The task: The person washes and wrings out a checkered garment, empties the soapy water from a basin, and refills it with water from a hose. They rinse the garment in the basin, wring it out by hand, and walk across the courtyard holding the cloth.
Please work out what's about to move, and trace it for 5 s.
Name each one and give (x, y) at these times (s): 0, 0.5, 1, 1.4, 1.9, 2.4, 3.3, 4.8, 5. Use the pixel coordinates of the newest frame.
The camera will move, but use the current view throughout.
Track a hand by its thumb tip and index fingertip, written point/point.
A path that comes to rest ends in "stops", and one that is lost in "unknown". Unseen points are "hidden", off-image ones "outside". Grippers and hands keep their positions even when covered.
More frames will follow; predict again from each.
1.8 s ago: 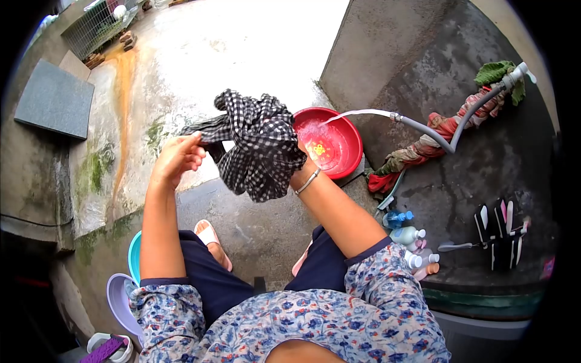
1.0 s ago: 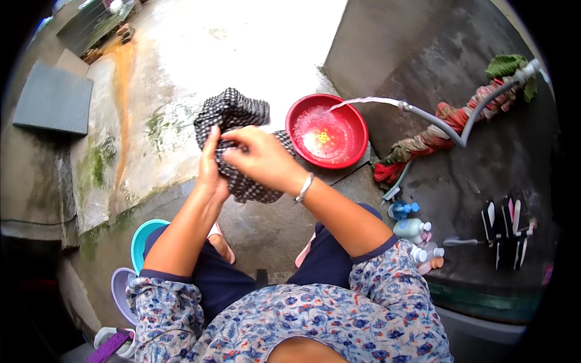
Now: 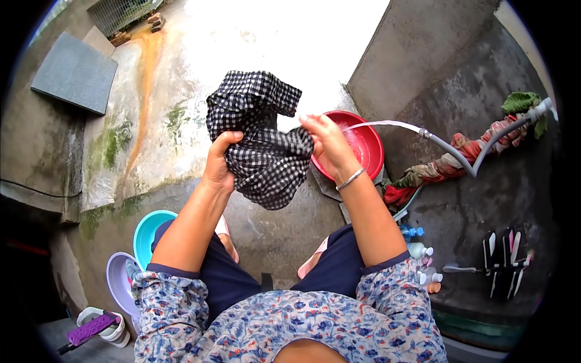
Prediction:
black-and-white checkered garment: (256, 138) (261, 139) (271, 145) (273, 151) (254, 153) (257, 146) (279, 148) (280, 165) (281, 163)
left hand: (240, 134)/(253, 127) (234, 131)/(251, 123) (238, 136)/(242, 139) (238, 141)/(239, 141) (222, 125)/(230, 123) (230, 115)/(246, 112) (252, 129)/(257, 127) (286, 144)/(281, 141) (282, 147)/(279, 139)
right hand: (303, 118)/(301, 116) (304, 122)/(300, 118) (342, 98)/(339, 95) (355, 98)/(350, 96) (297, 153)/(304, 134) (285, 149)/(276, 133) (336, 118)/(336, 116) (302, 138)/(305, 142) (310, 132)/(310, 137)

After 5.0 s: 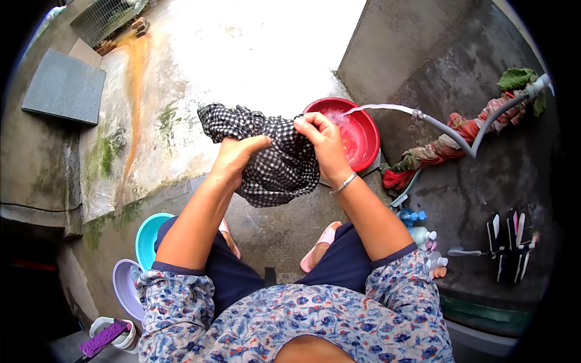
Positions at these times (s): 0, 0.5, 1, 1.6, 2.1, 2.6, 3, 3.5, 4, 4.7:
black-and-white checkered garment: (271, 156) (257, 141) (242, 140) (254, 145) (256, 137) (267, 138) (265, 129) (258, 115) (254, 119) (256, 121)
left hand: (269, 140)/(266, 132) (222, 123)/(222, 117) (223, 134)/(235, 113) (223, 129)/(241, 129) (228, 112)/(244, 109) (254, 111)/(268, 112) (246, 101)/(266, 100) (231, 93)/(250, 90) (226, 96)/(243, 92) (232, 96)/(247, 94)
right hand: (298, 122)/(298, 126) (346, 102)/(343, 103) (258, 165)/(276, 103) (268, 157)/(274, 116) (302, 125)/(285, 115) (302, 136)/(285, 137) (352, 136)/(349, 126) unknown

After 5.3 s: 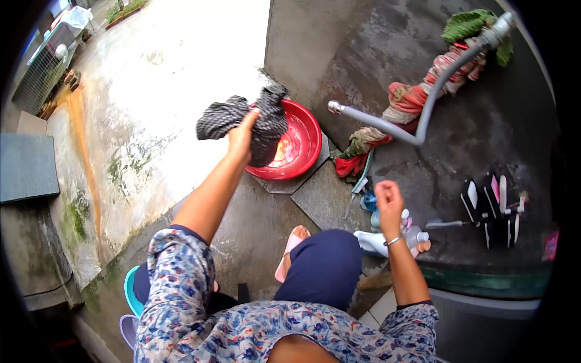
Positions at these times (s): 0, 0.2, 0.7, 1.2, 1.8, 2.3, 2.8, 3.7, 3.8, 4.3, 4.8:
black-and-white checkered garment: (254, 125) (270, 127) (273, 149) (269, 153) (227, 199) (221, 198) (219, 201) (219, 189) stops
red plastic basin: (286, 141) (286, 141) (275, 138) (270, 146) (229, 192) (221, 194) (225, 197) stops
left hand: (256, 112)/(255, 111) (287, 133)/(278, 129) (237, 138)/(230, 132) (230, 152)/(230, 151) (192, 213)/(190, 209) (191, 202)/(181, 192) (200, 201)/(194, 209) (222, 220)/(216, 193) (223, 219)/(216, 191) (221, 214)/(215, 191) (225, 202)/(215, 179)
right hand: (378, 188)/(379, 188) (339, 180)/(340, 180) (320, 140)/(326, 138) (312, 140)/(314, 143) (266, 171)/(269, 173) (251, 171)/(254, 161) (241, 183)/(242, 180) (236, 216)/(226, 189) (233, 215)/(226, 188) (232, 209)/(228, 188) (229, 201)/(219, 178)

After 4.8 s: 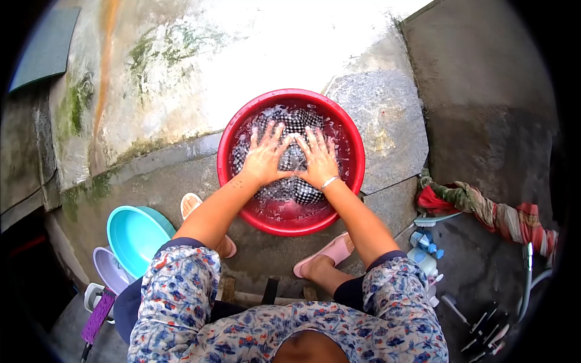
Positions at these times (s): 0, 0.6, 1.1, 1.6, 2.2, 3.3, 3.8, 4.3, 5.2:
black-and-white checkered garment: (290, 152) (291, 155) (281, 165) (291, 178) (289, 163) (291, 173) (293, 153) (291, 161) (271, 175)
left hand: (290, 174)/(292, 134) (277, 150)/(262, 125) (259, 124)/(286, 135) (251, 158)/(261, 146) (284, 148)/(273, 140) (259, 137)/(252, 126) (284, 165)/(284, 134) (275, 162)/(271, 142) (250, 138)/(253, 141)
right hand: (295, 173)/(298, 135) (312, 154)/(333, 137) (292, 175)/(293, 147) (289, 221)/(278, 210) (291, 159)/(301, 142) (327, 197)/(340, 191) (303, 159)/(303, 142) (314, 159)/(315, 143) (352, 179)/(345, 166)

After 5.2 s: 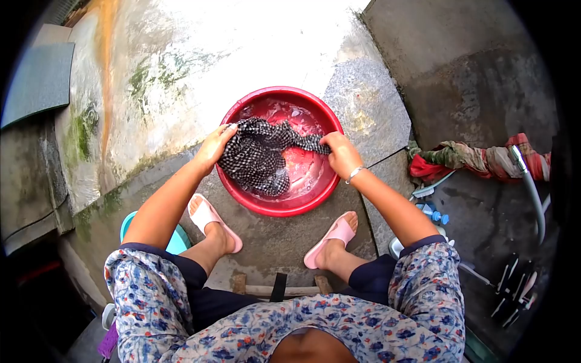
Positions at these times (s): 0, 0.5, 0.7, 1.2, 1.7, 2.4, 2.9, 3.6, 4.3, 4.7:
black-and-white checkered garment: (259, 154) (254, 153) (256, 152) (272, 155) (274, 151) (272, 162) (271, 147) (277, 138) (274, 142) (275, 154)
left hand: (237, 126)/(241, 132) (222, 121)/(233, 128) (219, 123)/(227, 127) (261, 146)/(268, 144) (262, 141)/(256, 139) (256, 147)/(255, 153) (238, 123)/(243, 125) (277, 173)/(281, 135) (266, 146)/(263, 125) (261, 153)/(255, 152)
right hand: (333, 152)/(324, 140) (302, 142)/(303, 133) (320, 171)/(323, 160) (292, 128)/(286, 132) (297, 133)/(295, 126) (296, 178)/(293, 178) (330, 134)/(329, 138) (290, 175)/(286, 136) (293, 142)/(294, 136) (287, 179)/(294, 177)

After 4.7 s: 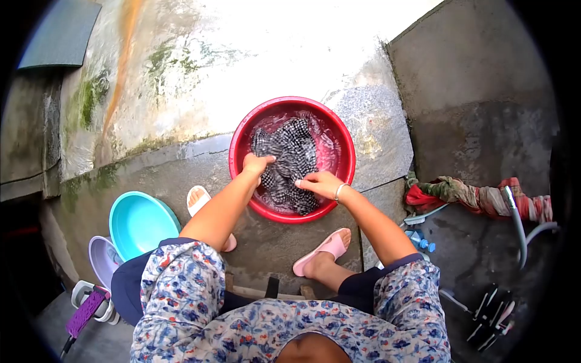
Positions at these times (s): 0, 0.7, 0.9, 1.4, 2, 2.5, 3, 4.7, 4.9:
black-and-white checkered garment: (289, 162) (299, 159) (298, 160) (304, 164) (315, 181) (312, 189) (282, 162) (461, 221) (366, 182)
left hand: (273, 158)/(267, 156) (301, 168)/(298, 138) (301, 162)/(296, 135) (299, 157)/(296, 133) (285, 156)/(286, 149) (380, 154)/(359, 146) (249, 106)/(238, 100) unknown
right hand: (299, 187)/(304, 187) (309, 162)/(311, 137) (303, 156)/(307, 134) (309, 146)/(309, 133) (355, 157)/(351, 146) (328, 175)/(340, 148) (345, 160)/(341, 158) unknown

